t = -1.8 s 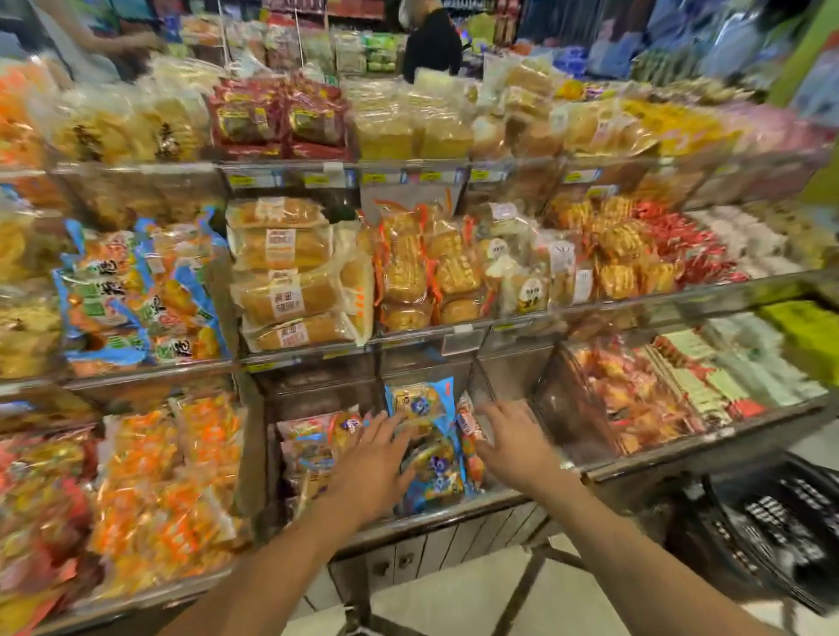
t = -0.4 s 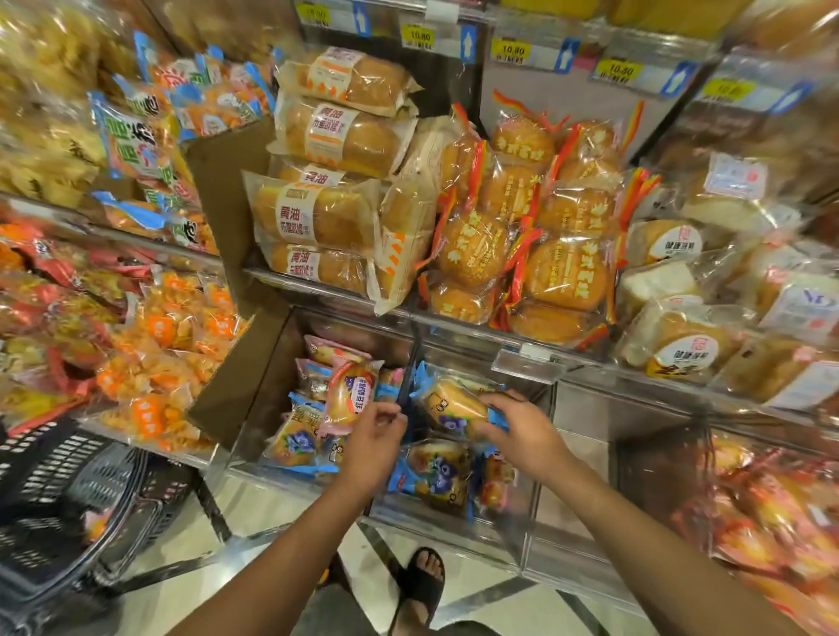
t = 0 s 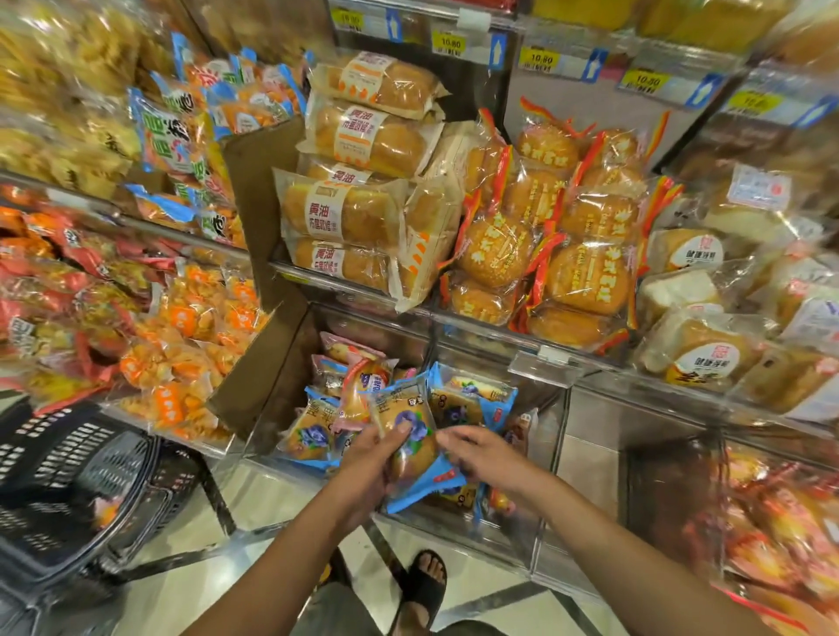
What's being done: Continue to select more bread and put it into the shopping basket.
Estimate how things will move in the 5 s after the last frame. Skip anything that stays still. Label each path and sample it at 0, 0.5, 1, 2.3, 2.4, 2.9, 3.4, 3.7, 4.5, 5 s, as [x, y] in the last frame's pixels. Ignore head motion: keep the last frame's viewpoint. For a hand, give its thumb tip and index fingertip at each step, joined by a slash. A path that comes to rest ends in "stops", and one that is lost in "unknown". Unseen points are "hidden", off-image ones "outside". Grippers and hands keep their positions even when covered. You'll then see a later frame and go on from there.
blue-wrapped blueberry bread: [409, 439] [331, 458] [340, 458] outside outside outside outside outside outside outside
blue-wrapped blueberry bread: [458, 492] [435, 473] [449, 453] outside outside outside outside outside [80, 609] [80, 609]
left hand: [411, 426]/[414, 426] [332, 442]/[335, 433] [342, 443]/[344, 433] outside outside outside outside outside outside outside
right hand: [437, 436]/[428, 444] [450, 473]/[443, 436] [448, 450]/[456, 431] outside outside outside outside outside outside outside

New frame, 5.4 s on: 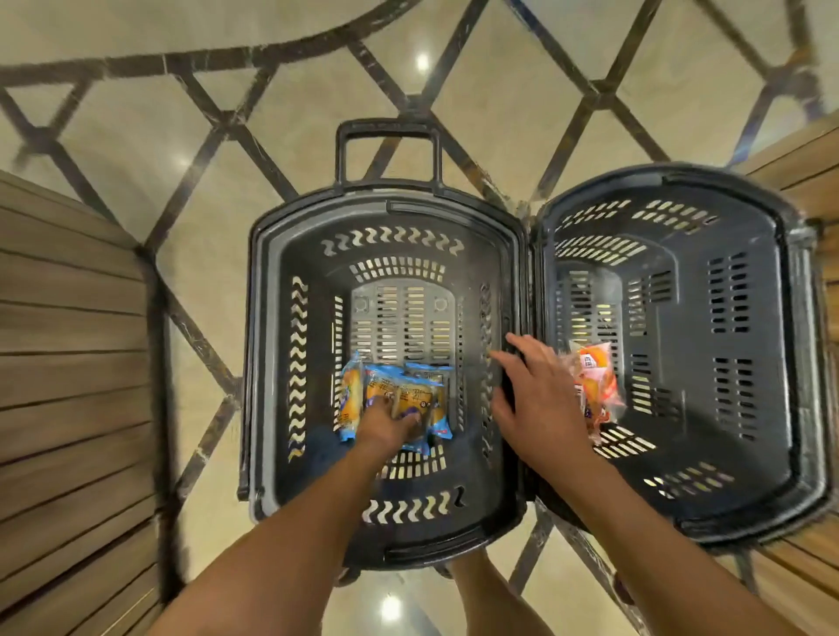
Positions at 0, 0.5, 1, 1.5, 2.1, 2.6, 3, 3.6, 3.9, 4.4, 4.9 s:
blue-wrapped blueberry bread: [397, 404] [354, 561] hidden hidden hidden hidden hidden hidden hidden hidden hidden
left hand: [414, 418]/[399, 410] [439, 354]/[380, 232] unknown
right hand: [500, 391]/[496, 354] [770, 244]/[717, 135] unknown

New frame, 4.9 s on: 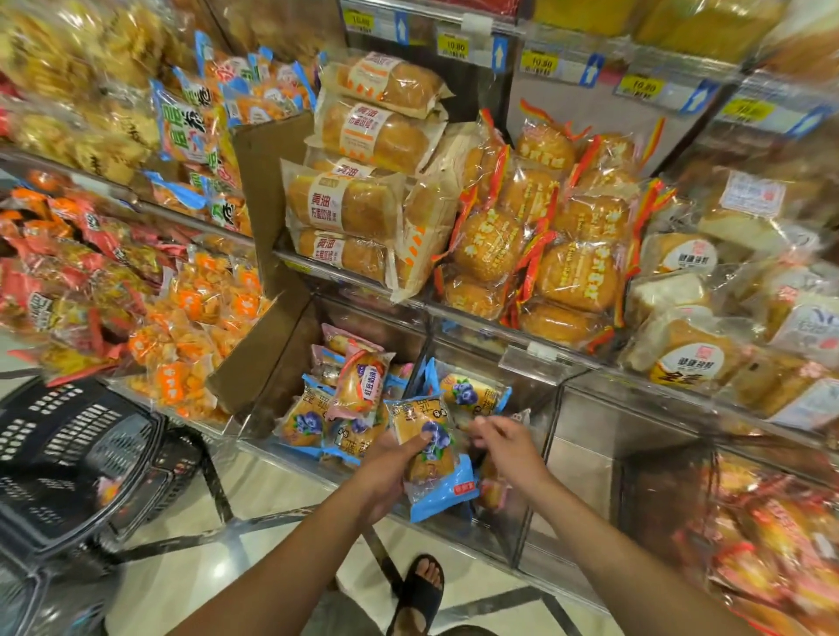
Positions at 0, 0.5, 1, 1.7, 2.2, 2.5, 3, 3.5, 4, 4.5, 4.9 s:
blue-wrapped blueberry bread: [430, 450] [401, 448] [399, 447] [394, 447] [362, 464] [267, 497] outside outside outside outside outside
blue-wrapped blueberry bread: [468, 392] [455, 388] [453, 389] [451, 398] [432, 431] [324, 481] outside outside outside outside outside
left hand: [433, 437]/[434, 432] [399, 435]/[401, 425] [398, 433]/[400, 421] [390, 433]/[393, 421] [359, 451]/[363, 436] [281, 479]/[297, 460] outside outside outside outside outside
right hand: [476, 421]/[468, 428] [482, 396]/[478, 385] [479, 409]/[478, 386] [472, 397]/[473, 404] [459, 423]/[452, 425] [340, 458]/[335, 449] outside outside outside outside outside/[30, 627]

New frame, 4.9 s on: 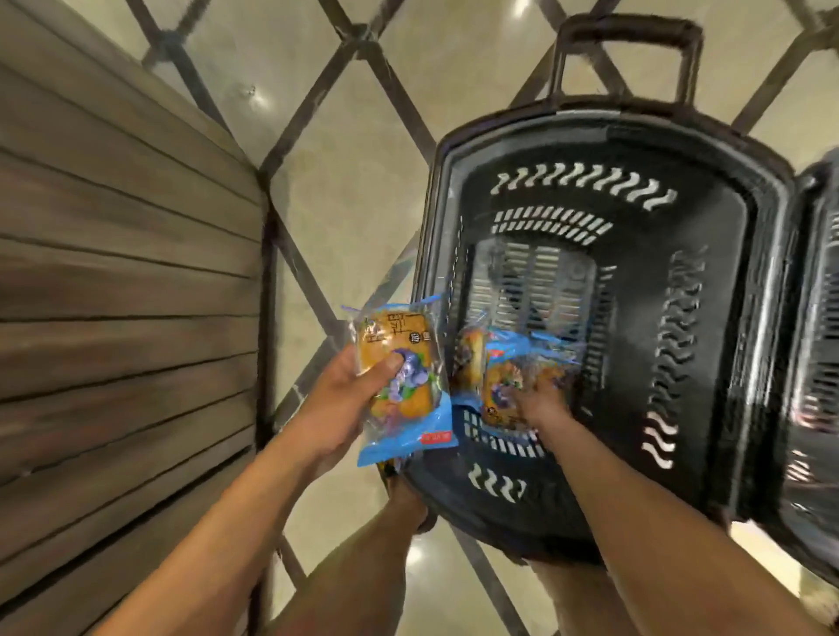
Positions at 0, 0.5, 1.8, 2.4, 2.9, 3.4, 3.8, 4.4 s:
blue-wrapped blueberry bread: [401, 380] [494, 394] [696, 490] hidden hidden hidden hidden hidden
blue-wrapped blueberry bread: [509, 387] [552, 385] [552, 385] hidden hidden hidden hidden hidden
left hand: [403, 361]/[405, 353] [502, 390]/[504, 370] [771, 409]/[758, 300] unknown
right hand: [500, 390]/[521, 380] [661, 366]/[656, 338] outside unknown

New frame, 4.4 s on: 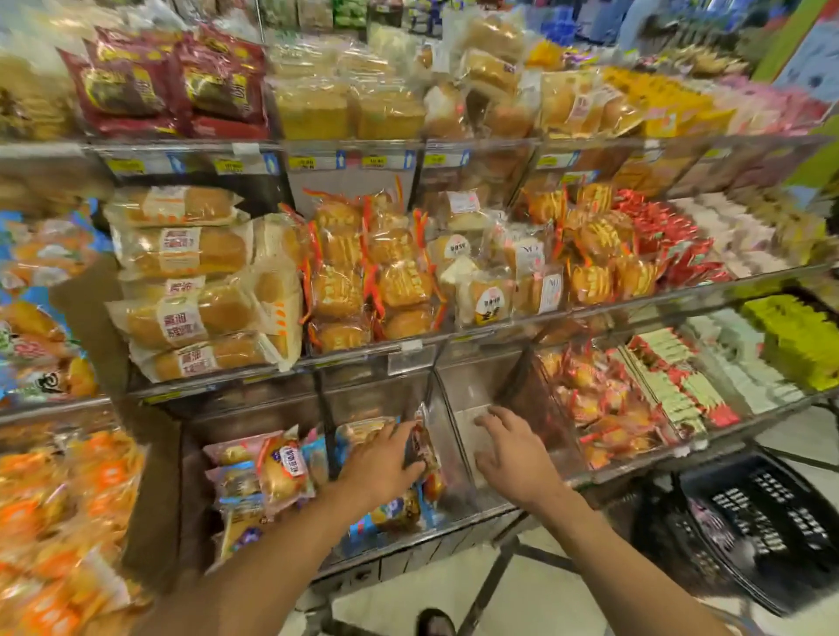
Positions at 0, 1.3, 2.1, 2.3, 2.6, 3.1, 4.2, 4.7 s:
blue-wrapped blueberry bread: [391, 513] [391, 513] [375, 507] [375, 514] [377, 500] [365, 453] hidden hidden
red bean bread in clear and red wrapper: [422, 452] [367, 458] [298, 530] [304, 532] [304, 527] [265, 564] hidden hidden
left hand: [424, 463]/[410, 418] [386, 468]/[369, 450] [286, 507]/[294, 506] [302, 509]/[291, 510] [294, 505]/[290, 504] [244, 531]/[257, 528] unknown
right hand: [478, 454]/[477, 420] [425, 453]/[416, 449] [394, 506]/[389, 483] [392, 515]/[387, 488] [391, 502]/[386, 485] [356, 454]/[351, 449] unknown

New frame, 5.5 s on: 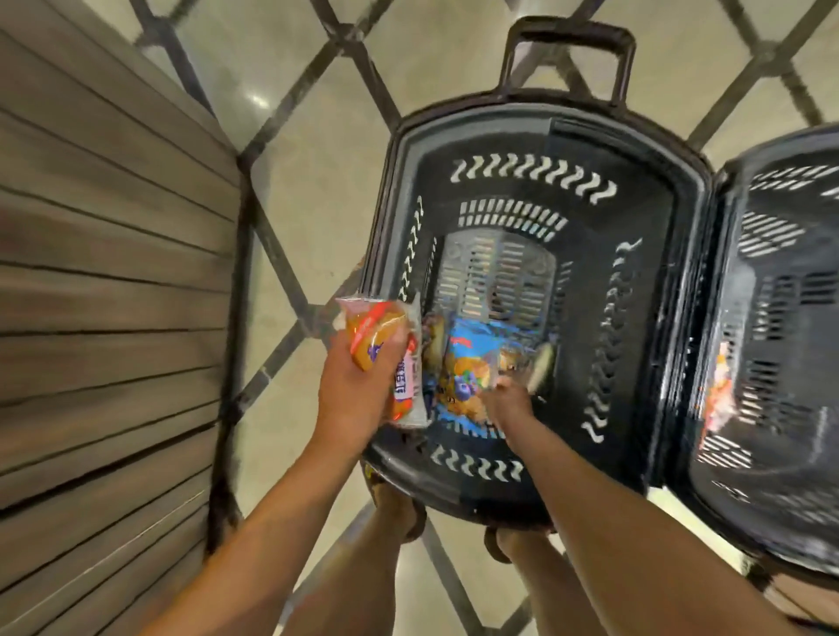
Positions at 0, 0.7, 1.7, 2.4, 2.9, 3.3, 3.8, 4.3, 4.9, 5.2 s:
red bean bread in clear and red wrapper: [387, 361] [694, 368] [743, 392] [757, 399] [757, 399] hidden hidden hidden hidden hidden
left hand: [403, 327]/[381, 323] [679, 345]/[658, 354] [708, 385]/[721, 338] outside unknown
right hand: [472, 392]/[478, 396] [667, 443]/[699, 366] [724, 413]/[752, 411] outside unknown

